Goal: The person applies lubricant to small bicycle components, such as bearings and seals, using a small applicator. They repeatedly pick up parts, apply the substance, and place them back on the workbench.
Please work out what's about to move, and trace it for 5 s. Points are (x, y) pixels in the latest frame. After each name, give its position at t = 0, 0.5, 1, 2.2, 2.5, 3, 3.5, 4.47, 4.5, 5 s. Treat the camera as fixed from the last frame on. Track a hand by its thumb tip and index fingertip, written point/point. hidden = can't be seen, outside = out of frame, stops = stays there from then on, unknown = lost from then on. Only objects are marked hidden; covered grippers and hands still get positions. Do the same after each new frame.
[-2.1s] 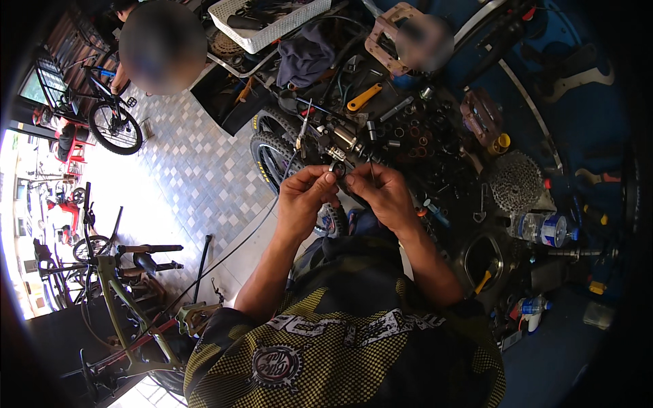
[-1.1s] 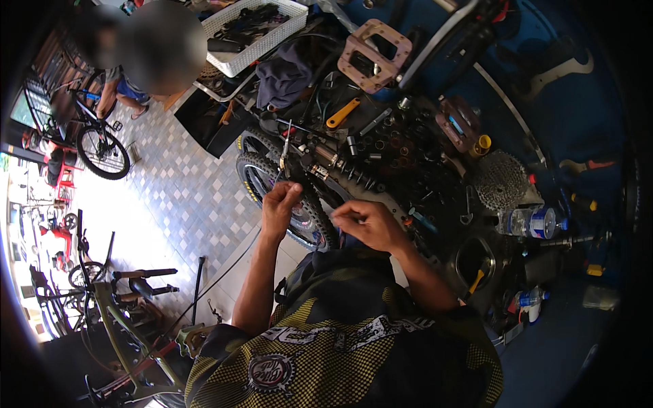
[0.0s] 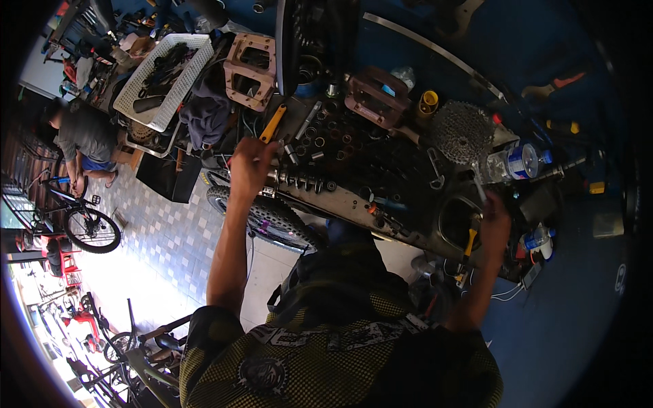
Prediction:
grease syringe with teal plunger: (389, 203) (389, 203) (389, 203) hidden hidden hidden hidden (351, 205) (341, 218) (269, 284)
small round cartridge bearing: hidden hidden hidden hidden hidden hidden (258, 226) (266, 231) (266, 232) (270, 241)
left hand: (271, 148)/(266, 147) (241, 177)/(240, 169) (301, 145)/(304, 139) (305, 143)/(309, 138) (308, 137)/(309, 131) (282, 168)/(287, 165) (252, 228)/(257, 227) (256, 244)/(263, 233) (256, 246)/(264, 234) (259, 257)/(265, 240)
right hand: (487, 203)/(488, 193) (497, 239)/(500, 236) (489, 195)/(492, 187) (325, 117)/(325, 112) (332, 110)/(327, 113) (313, 146)/(309, 145) (328, 144)/(328, 140) (384, 190)/(364, 171) (398, 197)/(365, 175) (372, 259)/(330, 253)

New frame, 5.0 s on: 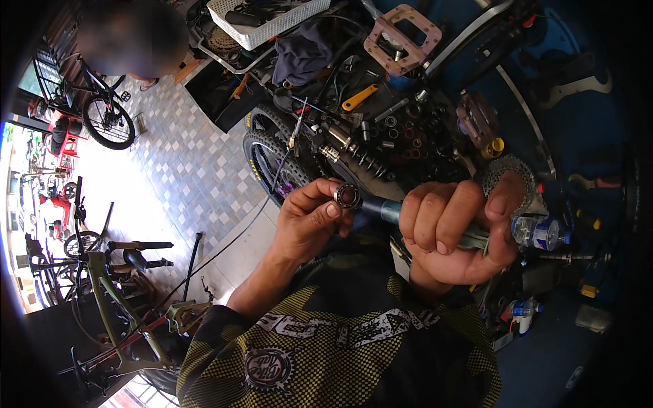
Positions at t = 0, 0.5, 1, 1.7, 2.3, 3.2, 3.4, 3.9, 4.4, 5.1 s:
grease syringe with teal plunger: (423, 221) (424, 221) (408, 222) (497, 216) (430, 158) (403, 153) (403, 152) (427, 153) (414, 166) (390, 190)
small round cartridge bearing: (347, 196) (349, 199) (349, 201) (341, 207) (323, 194) (317, 191) (317, 189) (336, 184) (348, 184) (352, 188)
left hand: (329, 207)/(340, 193) (335, 209)/(345, 197) (342, 210)/(352, 201) (326, 209)/(337, 207) (310, 196)/(319, 192) (305, 194)/(313, 190) (306, 192)/(314, 188) (319, 185)/(330, 184) (335, 188)/(343, 182) (343, 193)/(344, 190)
right hand: (511, 225)/(493, 207) (498, 226)/(502, 185) (482, 226)/(483, 206) (534, 259)/(529, 201) (423, 155)/(424, 150) (400, 156)/(399, 145) (400, 155)/(398, 145) (404, 146)/(409, 142) (365, 201)/(360, 197) (361, 192)/(363, 186)

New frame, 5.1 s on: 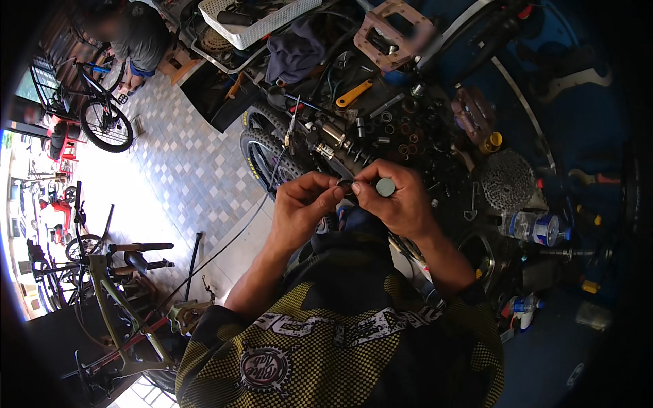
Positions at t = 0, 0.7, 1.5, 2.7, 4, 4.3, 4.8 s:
grease syringe with teal plunger: (385, 188) (370, 207) hidden (448, 205) (434, 197) (426, 207) (470, 206)
small round cartridge bearing: (345, 187) (342, 197) (351, 197) (371, 193) (373, 203) (368, 197) (380, 213)
left hand: (337, 191)/(338, 188) (336, 194)/(335, 194) (334, 196)/(343, 196) (359, 203)/(365, 190) (366, 209)/(372, 202) (362, 205)/(368, 197) (369, 216)/(375, 212)
right hand: (354, 191)/(356, 184) (347, 208)/(357, 199) (363, 216)/(363, 205) (511, 212)/(471, 192) (486, 195)/(449, 193) (486, 206)/(441, 209) (526, 219)/(495, 200)

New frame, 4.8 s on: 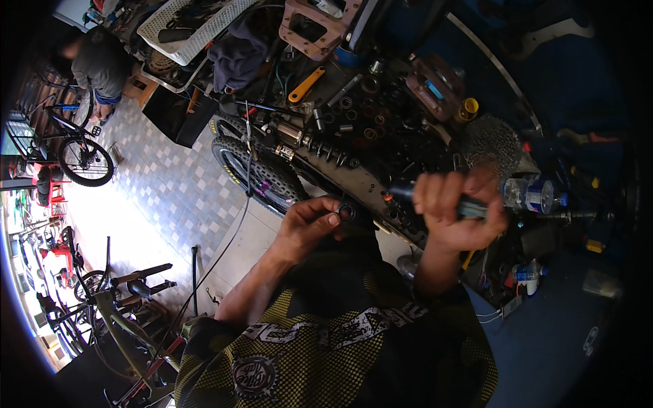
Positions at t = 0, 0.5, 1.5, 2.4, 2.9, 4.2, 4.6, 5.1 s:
grease syringe with teal plunger: (439, 200) (428, 148) (390, 119) (379, 129) (401, 127) (363, 165) (400, 122) (374, 117)
small round cartridge bearing: (347, 212) (313, 201) (305, 206) (307, 204) (312, 195) (324, 180) (308, 183) (304, 185)
left hand: (334, 218)/(341, 211) (300, 205)/(310, 201) (293, 210)/(303, 206) (293, 208)/(303, 204) (301, 201)/(308, 196) (313, 187)/(320, 179) (301, 189)/(304, 183) (297, 190)/(303, 186)
right hand: (509, 207)/(469, 189) (416, 146)/(419, 142) (378, 127)/(384, 123) (374, 134)/(381, 126) (377, 128)/(376, 132) (334, 176)/(338, 176) (384, 123)/(392, 124) (366, 124)/(371, 119)

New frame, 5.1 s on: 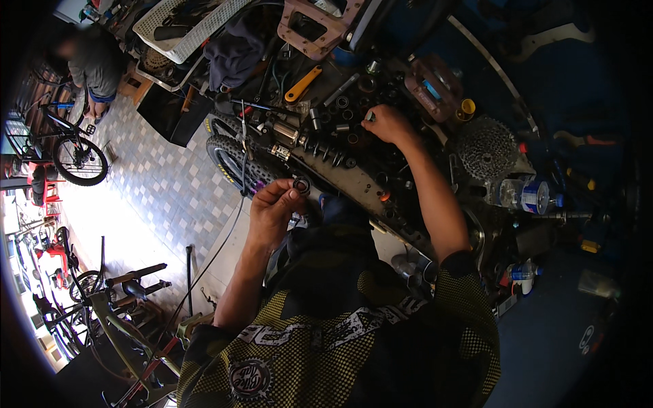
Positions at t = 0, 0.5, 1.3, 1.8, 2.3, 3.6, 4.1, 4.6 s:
grease syringe with teal plunger: (370, 117) (359, 133) (357, 154) (354, 178) (337, 192) (359, 185) (406, 176) (426, 184)
small round cartridge bearing: (301, 186) (303, 185) (312, 181) (313, 183) (310, 190) (319, 191) (326, 177) hidden
left hand: (293, 191)/(300, 186) (296, 191)/(301, 185) (301, 188)/(309, 181) (306, 190)/(311, 182) (302, 186)/(305, 187) (306, 189)/(318, 191) (316, 173)/(324, 184) (328, 122)/(331, 116)
right hand: (362, 124)/(368, 119) (356, 141)/(359, 130) (333, 193)/(319, 191) (325, 191)/(327, 185) (312, 204)/(320, 193) (332, 198)/(326, 194) (380, 178)/(375, 169) (402, 181)/(398, 170)

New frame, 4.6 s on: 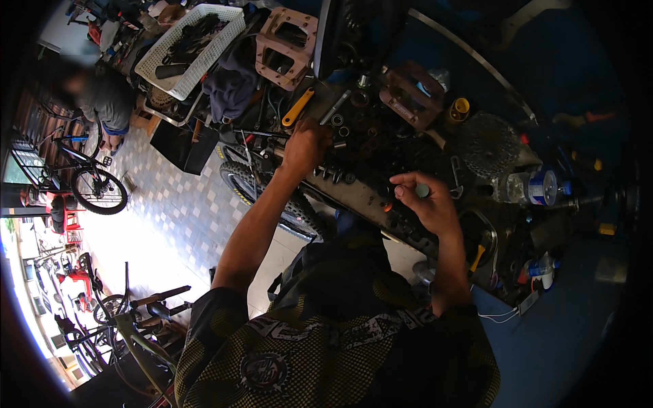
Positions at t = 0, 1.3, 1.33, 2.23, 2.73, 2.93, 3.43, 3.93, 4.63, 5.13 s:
grease syringe with teal plunger: (421, 191) (445, 189) (446, 189) (384, 221) (388, 221) (374, 221) (382, 216) (379, 141) (370, 144) (346, 192)
small round cartridge bearing: hidden hidden hidden (331, 200) (338, 201) (342, 206) (336, 205) (308, 211) (305, 199) (306, 193)
left hand: (326, 141)/(328, 135) (324, 126)/(324, 126) (323, 127)/(323, 128) (315, 207)/(327, 199) (322, 209)/(335, 202) (326, 207)/(339, 199) (321, 210)/(335, 203) (295, 215)/(304, 209) (294, 204)/(302, 200) (297, 199)/(305, 193)
right hand: (396, 190)/(393, 181) (440, 184)/(424, 167) (444, 184)/(425, 167) (472, 223)/(417, 214) (464, 215)/(426, 216) (455, 222)/(416, 220) (462, 212)/(415, 211) (368, 143)/(368, 135) (348, 156)/(349, 146) (314, 200)/(312, 185)

